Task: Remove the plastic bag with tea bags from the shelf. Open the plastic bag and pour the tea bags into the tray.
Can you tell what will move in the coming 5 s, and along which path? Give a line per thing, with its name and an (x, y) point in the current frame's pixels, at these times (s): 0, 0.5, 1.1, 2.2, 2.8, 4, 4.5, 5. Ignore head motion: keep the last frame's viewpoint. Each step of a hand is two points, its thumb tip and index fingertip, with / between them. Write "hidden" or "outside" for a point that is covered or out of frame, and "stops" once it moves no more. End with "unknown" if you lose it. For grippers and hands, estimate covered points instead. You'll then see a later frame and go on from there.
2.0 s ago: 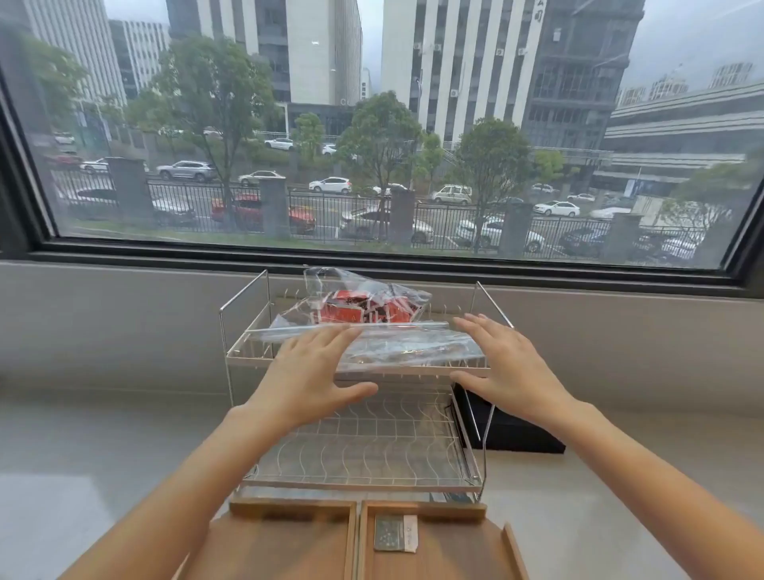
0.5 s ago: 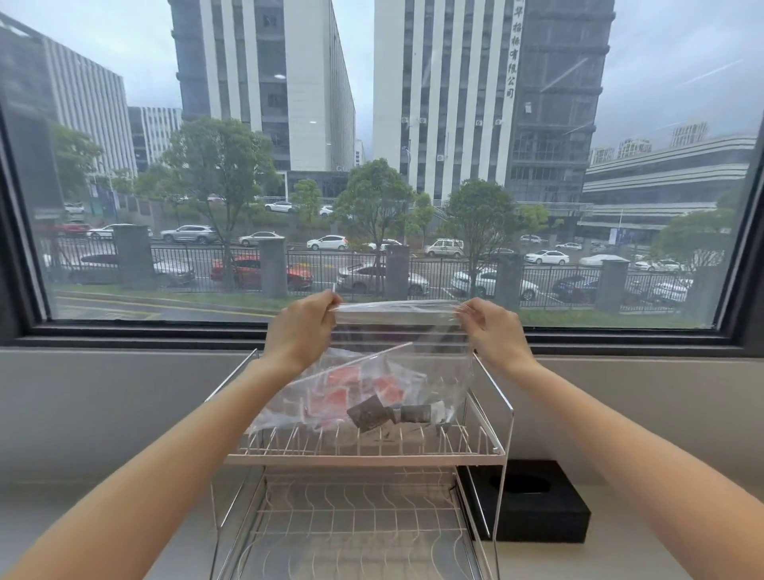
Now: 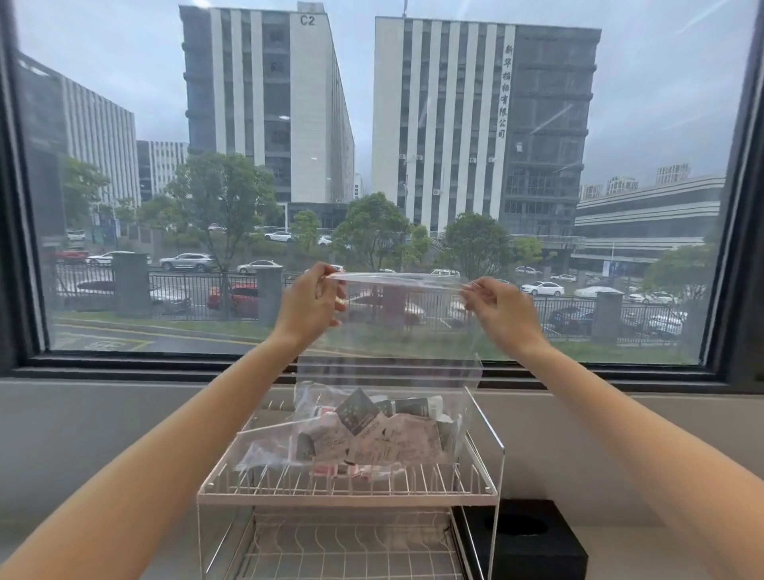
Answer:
clear plastic zip bag (for grey-white tea bags): (388, 377) (384, 382) (368, 353) (398, 343) (404, 348) outside outside outside
bunch of grey and white tea bags: (376, 433) (361, 452) (338, 426) (400, 401) (395, 449) outside outside outside
left hand: (333, 274)/(342, 275) (341, 249)/(354, 249) (328, 203)/(338, 202) (364, 437)/(360, 422) (343, 452)/(347, 436) outside outside outside
right hand: (461, 288)/(461, 293) (465, 282)/(470, 275) (409, 435)/(406, 402) (470, 379)/(458, 366) (476, 447)/(461, 430) outside outside outside

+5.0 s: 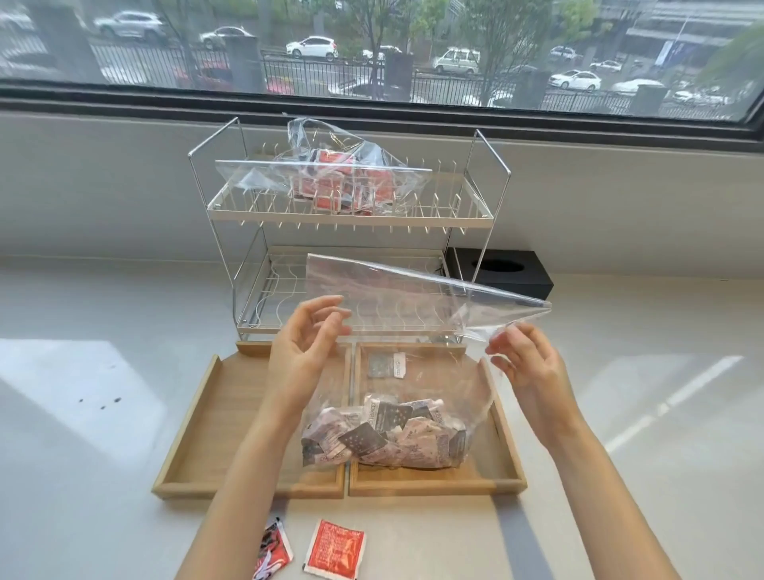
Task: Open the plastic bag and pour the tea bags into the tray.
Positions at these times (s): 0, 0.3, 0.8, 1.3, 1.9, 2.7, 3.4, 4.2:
clear plastic zip bag (for grey-white tea bags): (406, 365) (404, 364) (400, 377) (404, 382) (396, 365) (401, 358) (406, 350) (392, 361)
left hand: (342, 313)/(347, 300) (326, 307)/(336, 302) (338, 304)/(354, 296) (340, 308)/(356, 281) (320, 309)/(338, 304) (307, 300)/(331, 310) (314, 294)/(338, 303) (349, 432)/(322, 392)
right hand: (504, 327)/(497, 336) (570, 261)/(553, 275) (348, 272)/(350, 307) (357, 298)/(350, 303) (392, 214)/(371, 228) (459, 264)/(449, 278) (520, 234)/(522, 239) (426, 440)/(448, 393)

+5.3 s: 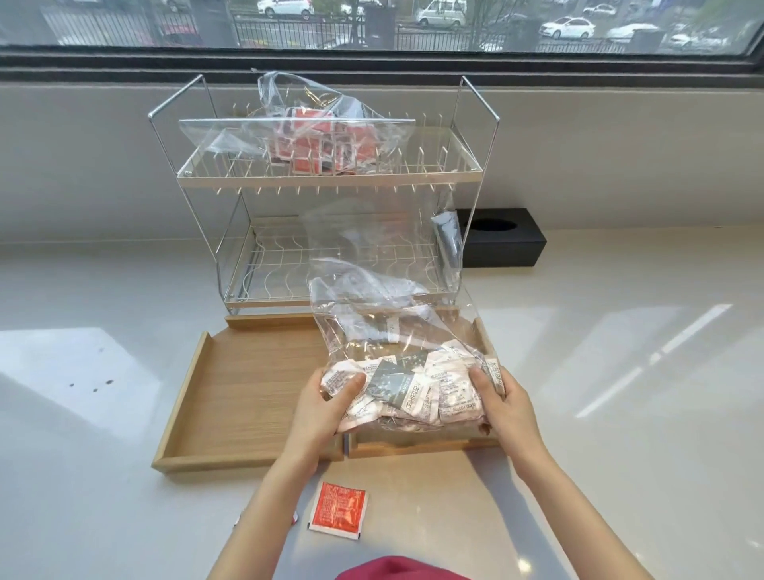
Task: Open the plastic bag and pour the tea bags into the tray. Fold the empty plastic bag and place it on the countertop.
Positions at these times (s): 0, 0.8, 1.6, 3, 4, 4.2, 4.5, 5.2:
clear plastic zip bag (for grey-white tea bags): (394, 335) (440, 349) (446, 334) (427, 301) (409, 197) (404, 164) (401, 255) (391, 377)
bunch of grey and white tea bags: (412, 389) (441, 360) (432, 343) (415, 373) (416, 388) stops
left hand: (365, 377)/(352, 369) (382, 367)/(394, 371) (374, 315)/(389, 326) (322, 252)/(341, 257) (302, 124)/(317, 121) (264, 101)/(304, 131) (280, 255)/(308, 273) (301, 376)/(318, 376)
right hand: (473, 366)/(466, 368) (506, 345)/(505, 361) (531, 287)/(533, 305) (540, 240)/(532, 237) (590, 90)/(564, 118) (622, 75)/(568, 134) (539, 238)/(513, 285) (476, 365)/(465, 365)

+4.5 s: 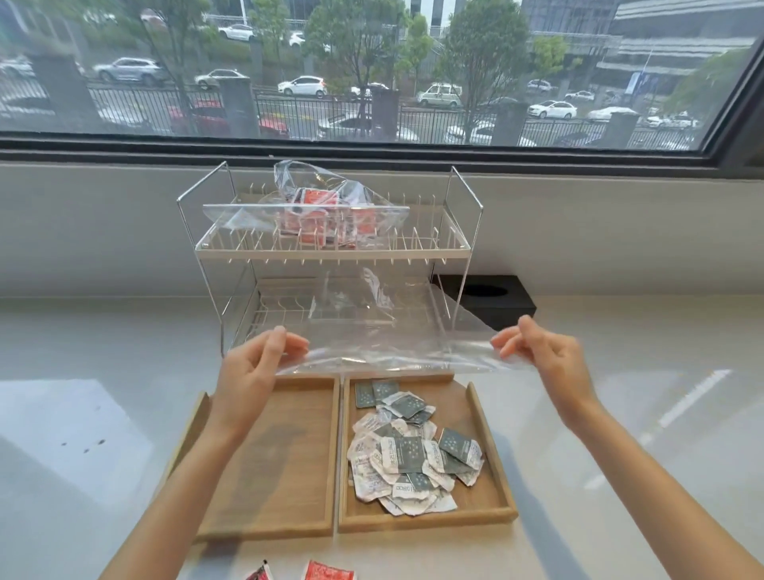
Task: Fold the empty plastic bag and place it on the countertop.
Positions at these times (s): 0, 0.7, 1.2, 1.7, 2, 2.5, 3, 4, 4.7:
clear plastic zip bag (for grey-white tea bags): (394, 329) (385, 445) (389, 450) (390, 455) (391, 465) (382, 449) (383, 462) (383, 452) (472, 422)
left hand: (283, 326)/(307, 344) (294, 442)/(311, 442) (306, 420)/(312, 404) (296, 436)/(300, 412) (293, 432)/(299, 419) (271, 404)/(280, 400) (290, 388)/(293, 377) (314, 391)/(316, 352) (412, 375)/(397, 336)
right hand: (519, 317)/(497, 359) (469, 434)/(458, 433) (456, 405)/(448, 395) (461, 420)/(455, 400) (471, 422)/(468, 412) (486, 386)/(485, 392) (478, 398)/(470, 405) (415, 408)/(418, 412) (557, 367)/(553, 362)

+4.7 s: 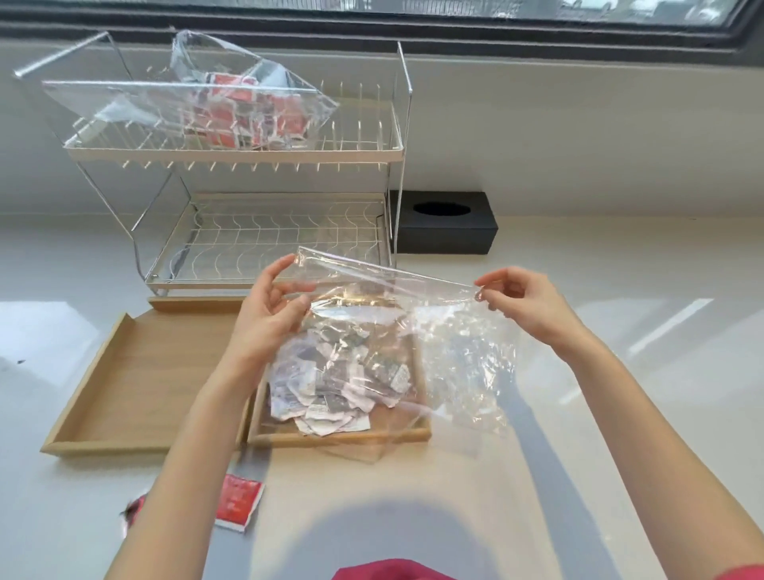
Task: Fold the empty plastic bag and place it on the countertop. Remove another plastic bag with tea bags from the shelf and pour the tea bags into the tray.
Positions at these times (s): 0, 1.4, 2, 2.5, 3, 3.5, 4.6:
clear plastic zip bag (for grey-white tea bags): (394, 347) (480, 315) (478, 301) stops
left hand: (316, 296)/(303, 254) (462, 301)/(439, 277) (461, 289)/(440, 265) (444, 297)/(425, 268) (350, 257)/(332, 224) (153, 75)/(165, 64) (183, 103)/(179, 117)
right hand: (486, 290)/(479, 284) (493, 302)/(495, 276) (487, 290)/(491, 263) (474, 297)/(475, 264) (396, 249)/(395, 213) (296, 91)/(293, 74) (281, 109)/(291, 86)

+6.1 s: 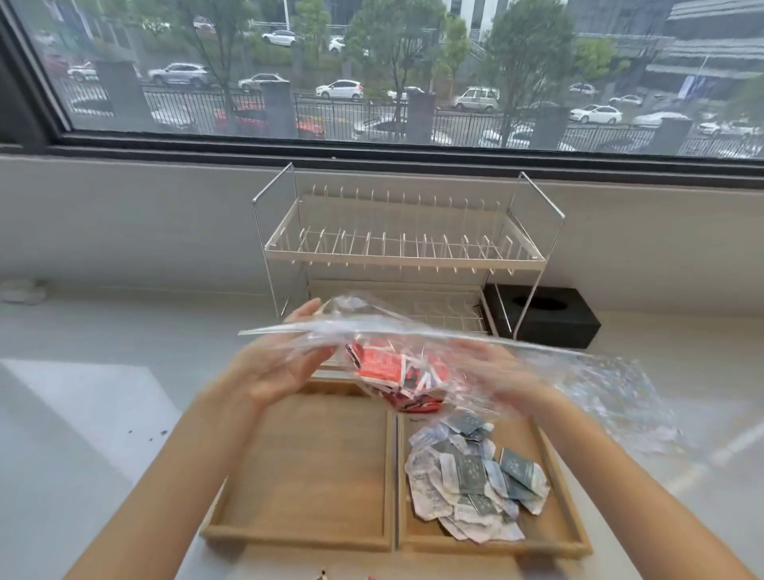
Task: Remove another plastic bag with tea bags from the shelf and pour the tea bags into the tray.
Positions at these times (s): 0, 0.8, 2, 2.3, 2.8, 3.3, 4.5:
clear plastic bag of red tea bags: (400, 359) (396, 325) (390, 416) (382, 418) (381, 409) (380, 424) (377, 453)
left hand: (330, 330)/(341, 301) (307, 292)/(335, 294) (360, 441)/(358, 432) (359, 439)/(358, 418) (321, 378)/(318, 359) (352, 364)/(355, 367) (385, 409)/(353, 383)
right hand: (441, 357)/(432, 346) (410, 419)/(402, 383) (432, 424)/(427, 418) (454, 384)/(444, 374) (489, 348)/(477, 348) (517, 245)/(493, 250) (355, 403)/(339, 421)

